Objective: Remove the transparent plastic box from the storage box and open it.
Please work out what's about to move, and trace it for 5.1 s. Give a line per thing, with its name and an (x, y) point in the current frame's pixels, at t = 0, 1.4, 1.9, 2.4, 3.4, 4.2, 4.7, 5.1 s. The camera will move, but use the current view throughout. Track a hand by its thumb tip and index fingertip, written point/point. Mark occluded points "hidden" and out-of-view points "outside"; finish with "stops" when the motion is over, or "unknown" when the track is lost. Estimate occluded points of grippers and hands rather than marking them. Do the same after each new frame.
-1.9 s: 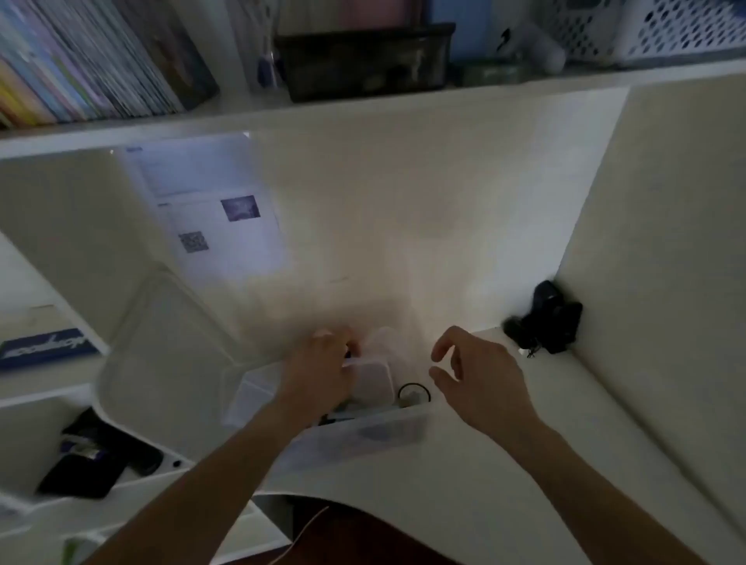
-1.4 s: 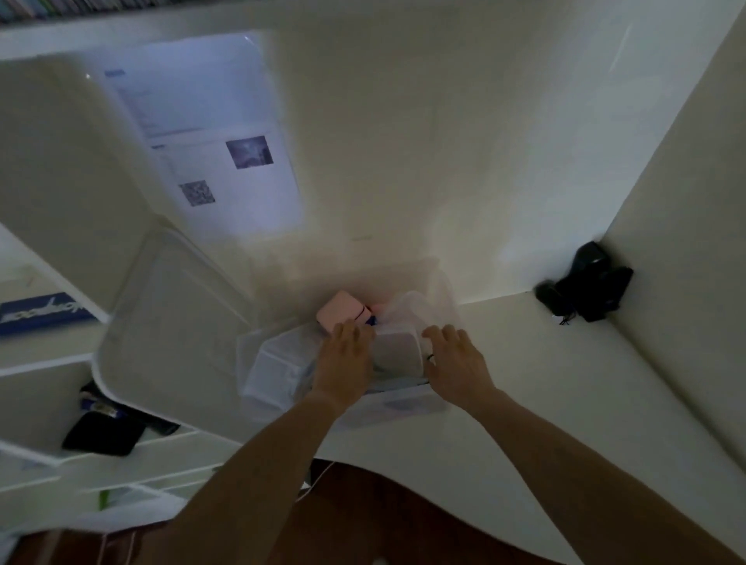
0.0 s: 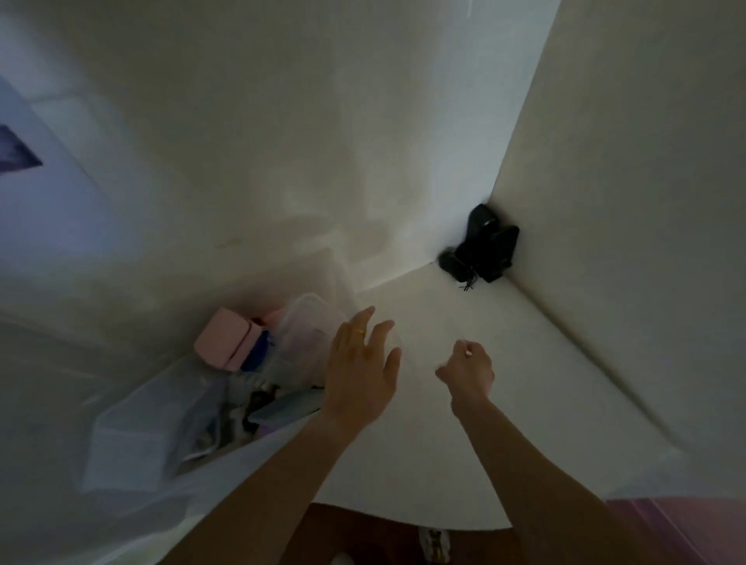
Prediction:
small clear plastic container: (303, 338) (302, 343) (380, 326) (453, 301) (415, 286) stops
grey-blue flat box: (286, 408) (286, 408) (286, 408) (286, 408) (286, 408) (297, 408) (391, 293) (435, 358)
left hand: (396, 347)/(390, 320) (281, 387)/(271, 372) (352, 309)/(335, 301) (435, 331)/(421, 323) (414, 348)/(391, 326) (289, 409)/(278, 416) (367, 289)/(370, 274) (424, 359)/(407, 335)
right hand: (464, 343)/(458, 344) (311, 364)/(320, 310) (365, 363)/(378, 300) (469, 309)/(470, 295) (437, 319)/(437, 284) (300, 401)/(300, 399) (429, 315)/(428, 306) (448, 393)/(443, 385)

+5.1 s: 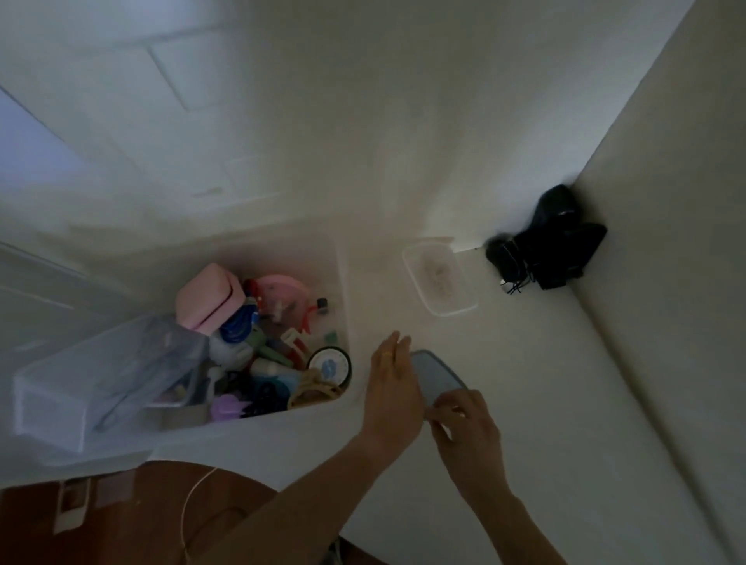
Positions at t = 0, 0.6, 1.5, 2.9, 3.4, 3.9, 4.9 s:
grey-blue flat box: (436, 375) (428, 380) (387, 306) stops
long transparent plastic box: (107, 387) (107, 387) (107, 387) (131, 373) (368, 396) (553, 415) (552, 378)
left hand: (414, 380)/(403, 343) (396, 360)/(399, 347) (412, 390)/(412, 346) outside unknown
right hand: (434, 427)/(428, 418) (433, 413)/(458, 402) (424, 342)/(420, 336) (73, 386)/(73, 400) unknown

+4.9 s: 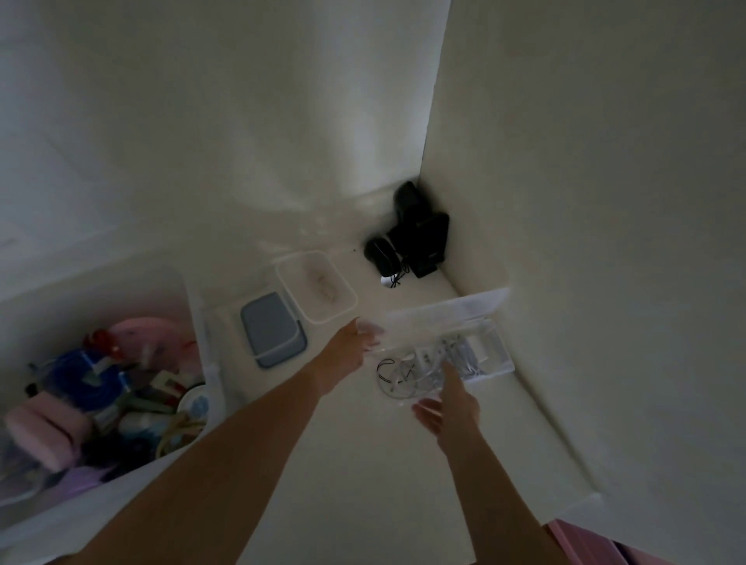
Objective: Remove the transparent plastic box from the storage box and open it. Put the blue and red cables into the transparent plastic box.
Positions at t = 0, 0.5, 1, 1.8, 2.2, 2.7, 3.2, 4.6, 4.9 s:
long transparent plastic box: (443, 355) (468, 345) (464, 329) stops
thick coiled blue cable: (86, 377) (86, 377) (86, 377) (108, 373) (146, 355) (175, 375) (302, 363) hidden hidden
coiled red cable: (105, 343) (105, 343) (105, 343) (105, 343) (105, 343) (130, 389) (215, 372) hidden hidden
coiled grey cable: hidden hidden (49, 372) (49, 372) (49, 372) (45, 360) (49, 313) (422, 346) (422, 346)
small coiled blue cable: hidden hidden hidden hidden hidden (58, 365) (58, 365) (58, 365) (41, 371)
left hand: (375, 341)/(383, 337) (387, 319)/(374, 305) (217, 357)/(224, 339) (11, 425)/outside (45, 375)/(43, 387) (18, 374)/(17, 380) (17, 312)/(22, 318) (271, 328)/(264, 295) outside
right hand: (437, 366)/(431, 390) (454, 354)/(444, 363) (302, 316)/(292, 331) (89, 370)/(107, 349) (110, 355)/(118, 345) (118, 379)/(121, 375) (250, 389)/(241, 363) unknown

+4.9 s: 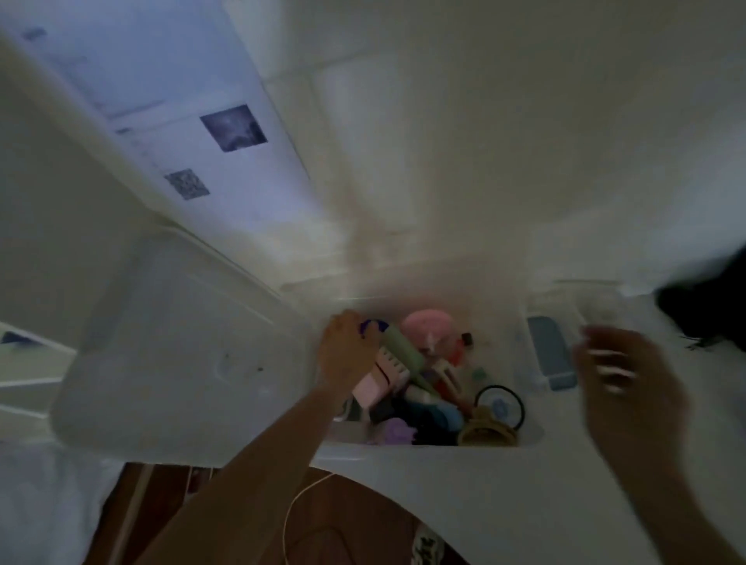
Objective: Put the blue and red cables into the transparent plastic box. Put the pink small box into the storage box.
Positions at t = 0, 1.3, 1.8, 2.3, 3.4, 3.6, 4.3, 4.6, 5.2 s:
small coiled blue cable: (373, 330) (741, 383) outside outside stops
small pink square box: (375, 382) (375, 382) (375, 382) (375, 382) (363, 347) (375, 334) (550, 342) (669, 399) outside
left hand: (372, 321)/(366, 322) (713, 360)/(697, 337) (734, 443)/(720, 406) (458, 389)/(459, 364) (360, 374)/(341, 324) (366, 380)/(352, 311) (546, 331)/(514, 308) (723, 502)/(631, 363) outside
right hand: (569, 338)/(579, 324) outside outside (640, 353)/(653, 347) (359, 369)/(364, 329) (379, 366)/(386, 320) (570, 371)/(582, 354) (666, 436)/(643, 430) outside

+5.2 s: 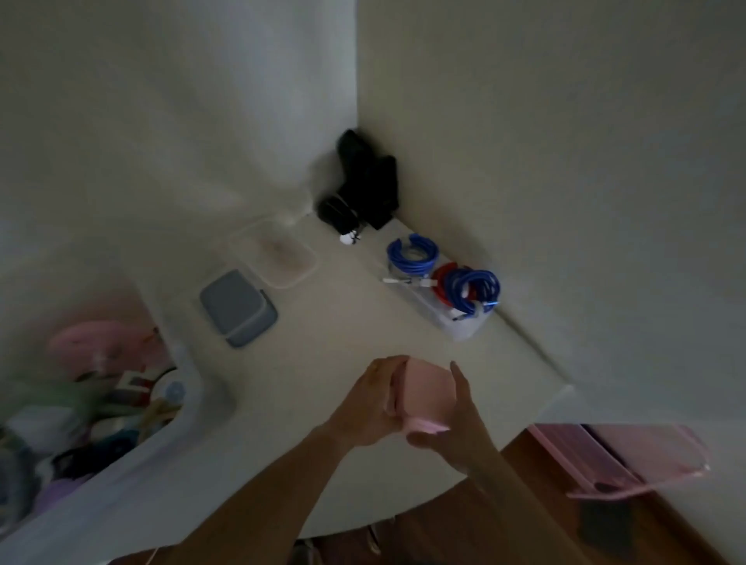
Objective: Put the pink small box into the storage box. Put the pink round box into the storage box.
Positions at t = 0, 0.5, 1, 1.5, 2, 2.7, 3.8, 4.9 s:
small pink square box: (424, 396) (501, 376) (507, 356) (499, 362) stops
pink round box: (103, 350) (103, 350) (103, 350) (103, 350) (103, 350) (79, 352) (267, 364) (254, 368)
tan hair claw clip: (174, 418) (174, 418) (174, 418) (174, 418) (174, 418) (174, 418) (174, 418) (144, 401)
left hand: (412, 422)/(404, 356) (470, 390)/(476, 355) (477, 372)/(469, 352) (423, 388)/(415, 369) outside (2, 446)/outside (240, 402)/(245, 386) (94, 441)/(102, 391)
right hand: (408, 442)/(444, 369) (505, 375)/(524, 361) (549, 332)/(540, 348) (513, 377)/(523, 378) outside/(1, 374) (59, 390)/(59, 334) (262, 360)/(284, 341) (122, 424)/(125, 396)

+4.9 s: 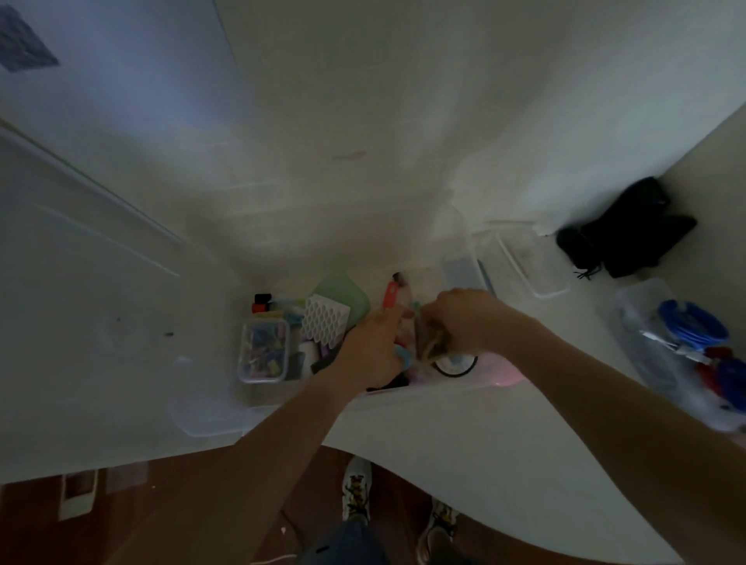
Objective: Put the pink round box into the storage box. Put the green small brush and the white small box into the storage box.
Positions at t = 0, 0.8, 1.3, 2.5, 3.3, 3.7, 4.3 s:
tan hair claw clip: (432, 340) (605, 313) (675, 405) (578, 373) stops
jar with black-rimmed lid: (455, 360) (458, 286) (659, 339) (567, 327) stops
green mini dustpan and brush: (333, 309) (333, 309) (333, 309) (333, 309) (346, 281) (490, 259) (545, 494)
left hand: (400, 354)/(410, 317) (479, 319)/(461, 265) (672, 380)/(653, 320) (333, 317)/(324, 282) (292, 329)/(277, 293) (379, 275)/(391, 285) (548, 474)/(554, 469)
right hand: (429, 353)/(431, 331) (603, 330)/(592, 318) (701, 424)/(700, 411) (493, 305)/(500, 291) (337, 295)/(362, 271) (458, 291)/(525, 262) (548, 550)/(550, 487)

